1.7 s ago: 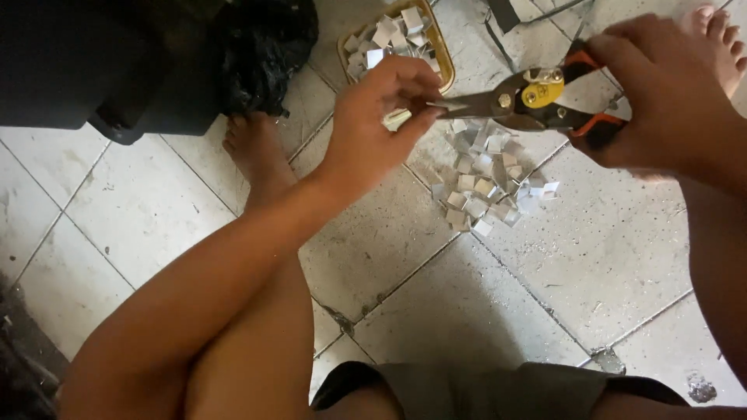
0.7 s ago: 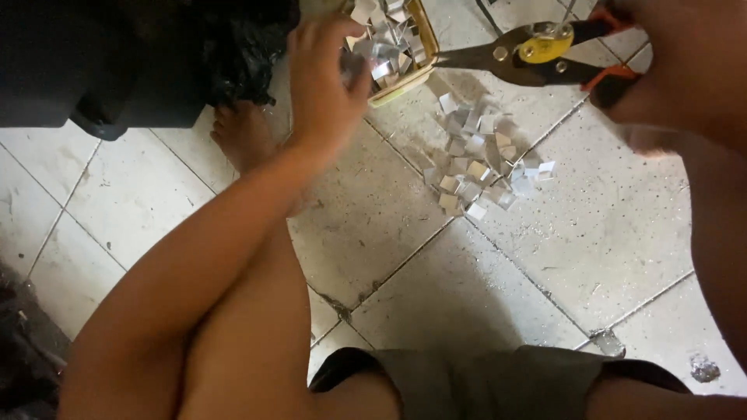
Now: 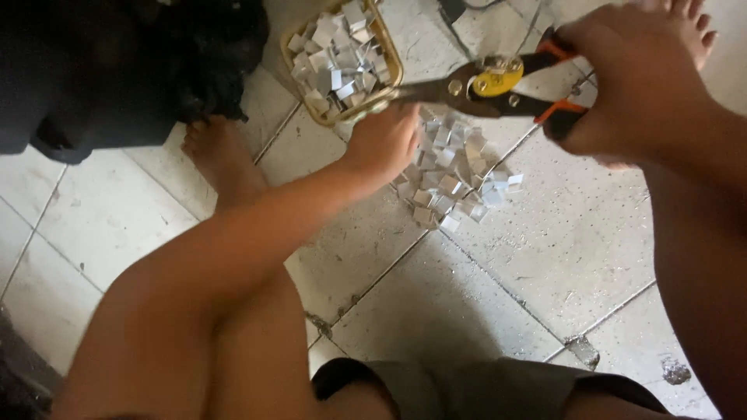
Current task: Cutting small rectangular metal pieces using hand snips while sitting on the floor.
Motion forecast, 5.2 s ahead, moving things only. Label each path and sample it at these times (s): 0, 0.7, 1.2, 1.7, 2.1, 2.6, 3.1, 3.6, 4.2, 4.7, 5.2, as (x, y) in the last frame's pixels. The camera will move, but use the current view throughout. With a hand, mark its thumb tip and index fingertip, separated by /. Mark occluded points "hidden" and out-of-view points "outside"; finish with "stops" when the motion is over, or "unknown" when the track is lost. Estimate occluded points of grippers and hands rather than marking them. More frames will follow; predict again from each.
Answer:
hand snips with orange-black handles: (495, 86) (522, 107) (548, 79) (511, 80) (489, 92) (497, 92) (496, 136) (512, 124) (520, 113) (525, 93) (518, 88)
small metal piece: hidden (415, 117) (405, 90) hidden hidden hidden hidden hidden hidden hidden hidden
small metal piece: hidden hidden hidden hidden (395, 201) (389, 198) (383, 153) (376, 149) (376, 142) (324, 33) hidden
left hand: (411, 124)/(411, 111) (413, 129)/(416, 72) (402, 96)/(394, 77) (407, 179)/(409, 159) (388, 195)/(388, 194) (379, 215)/(380, 202) (387, 165)/(394, 115) (386, 156)/(376, 94) (385, 148)/(364, 92) (319, 42)/(324, 25) (354, 96)/(327, 37)
right hand: (566, 120)/(562, 43) (569, 156)/(566, 61) (602, 112)/(602, 60) (577, 127)/(575, 54) (556, 139)/(554, 56) (561, 140)/(557, 57) (553, 170)/(543, 83) (554, 168)/(559, 69) (591, 128)/(578, 86) (597, 125)/(590, 67) (587, 132)/(586, 61)

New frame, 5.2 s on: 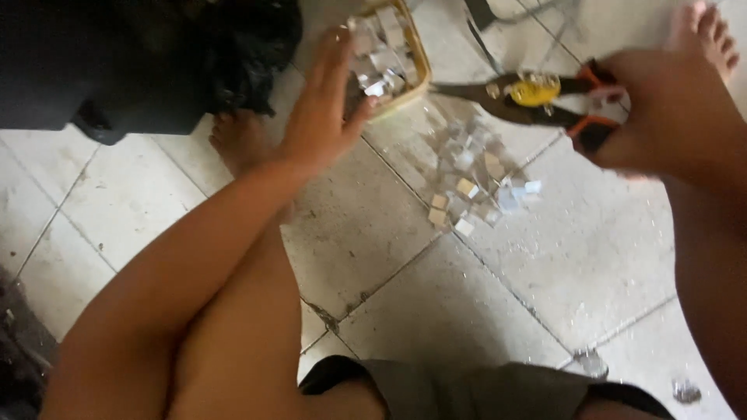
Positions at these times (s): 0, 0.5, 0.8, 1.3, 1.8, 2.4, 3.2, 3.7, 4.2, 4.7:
hand snips with orange-black handles: (531, 98) (521, 84) (515, 94) (553, 101) (534, 109) (543, 73) (528, 76) (562, 108) (542, 119) (567, 85)
small metal piece: hidden hidden (441, 144) (414, 116) (410, 132) (351, 72) hidden hidden hidden hidden
small metal piece: hidden hidden hidden hidden hidden hidden (433, 165) (419, 135) (421, 137) (416, 107)
left hand: (373, 96)/(353, 38) (425, 161)/(428, 152) (425, 160)/(425, 161) (410, 128)/(415, 116) (408, 135)/(371, 126) (358, 84)/(346, 53) (428, 161)/(426, 157) (425, 145)/(439, 116) (423, 145)/(410, 100) (419, 108)/(409, 81)
right hand: (595, 144)/(597, 76) (582, 130)/(581, 43) (573, 134)/(583, 50) (582, 159)/(598, 66) (572, 141)/(574, 53) (597, 111)/(605, 43) (565, 133)/(581, 53) (596, 158)/(609, 74) (578, 156)/(585, 81) (614, 117)/(616, 70)

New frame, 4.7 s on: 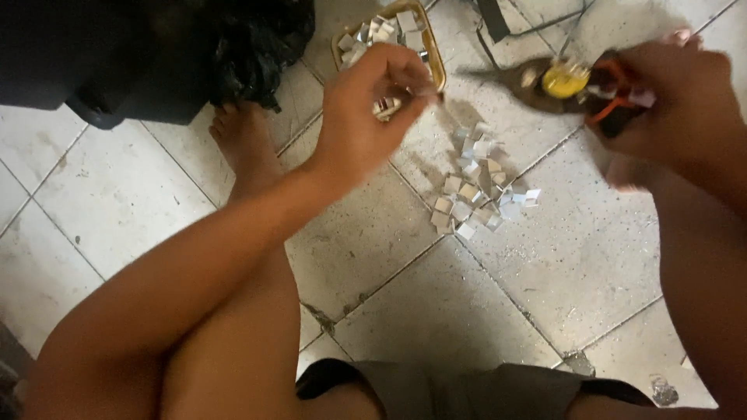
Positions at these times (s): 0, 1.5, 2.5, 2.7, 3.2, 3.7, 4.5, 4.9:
hand snips with orange-black handles: (560, 86) (528, 109) (531, 115) (531, 118) (532, 109) (554, 76) (528, 94) (529, 103)
small metal piece: hidden (436, 164) (433, 102) (436, 108) (439, 108) (405, 71) hidden hidden
left hand: (428, 96)/(422, 67) (442, 175)/(443, 159) (434, 113)/(437, 33) (436, 116)/(440, 45) (436, 118)/(438, 55) (399, 78)/(399, 54) (430, 206)/(436, 202) (428, 170)/(429, 164)
right hand: (603, 116)/(606, 72) (583, 148)/(580, 85) (566, 160)/(572, 78) (576, 148)/(577, 88) (591, 137)/(585, 59) (613, 123)/(604, 44) (572, 137)/(581, 58) (566, 149)/(574, 62)

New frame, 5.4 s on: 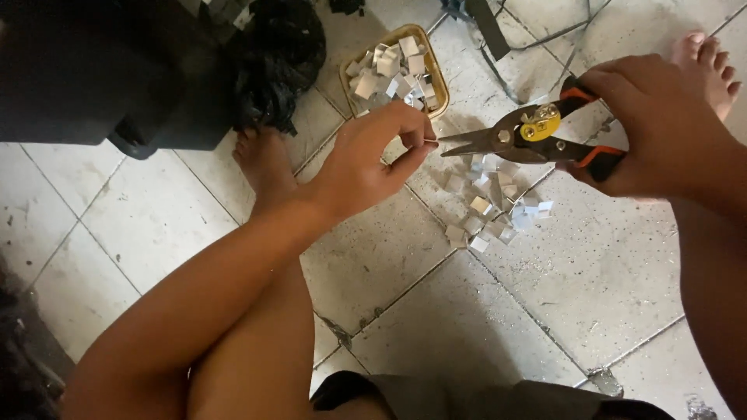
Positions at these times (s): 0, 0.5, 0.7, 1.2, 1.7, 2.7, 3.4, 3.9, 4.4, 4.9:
hand snips with orange-black handles: (538, 133) (541, 140) (544, 138) (556, 90) (536, 104) (554, 124) (548, 128) (551, 139) (566, 105) (549, 124)
small metal piece: (433, 141) (425, 146) (427, 149) (375, 76) hidden hidden hidden hidden hidden hidden
small metal piece: hidden hidden hidden hidden hidden (418, 155) (423, 132) (437, 154) (381, 94) hidden
left hand: (427, 149)/(421, 141) (421, 149)/(417, 145) (416, 153)/(411, 154) (381, 93)/(380, 71) (436, 181)/(438, 173) (426, 159)/(425, 145) (420, 143)/(415, 137) (426, 155)/(420, 156) (395, 99)/(387, 90) (408, 149)/(421, 139)
right hand: (576, 163)/(582, 81) (590, 168)/(585, 90) (614, 162)/(596, 101) (603, 141)/(598, 85) (581, 143)/(582, 83) (604, 170)/(600, 97) (583, 172)/(577, 90) (598, 156)/(583, 96) (627, 141)/(619, 89) (619, 162)/(600, 104)

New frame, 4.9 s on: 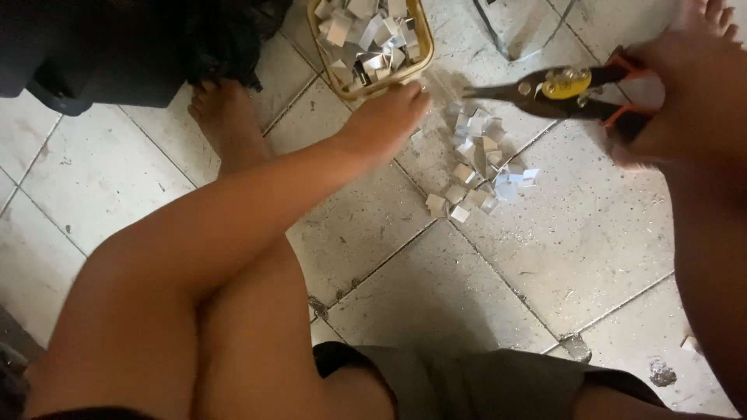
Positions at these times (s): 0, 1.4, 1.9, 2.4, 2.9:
hand snips with orange-black handles: (563, 92) (573, 124) (601, 88) (582, 81) (542, 85)
small metal piece: (418, 140) (461, 146) (423, 91) hidden hidden
small metal piece: (435, 203) (435, 203) (435, 203) (435, 203) (424, 215)
left hand: (402, 115)/(417, 103) (457, 143)/(447, 147) (420, 93)/(415, 91) (419, 180)/(423, 175) (401, 218)/(404, 215)
right hand: (633, 139)/(623, 71) (644, 160)/(636, 77) (641, 157)/(656, 56) (620, 95)/(621, 64) (577, 136)/(579, 60)

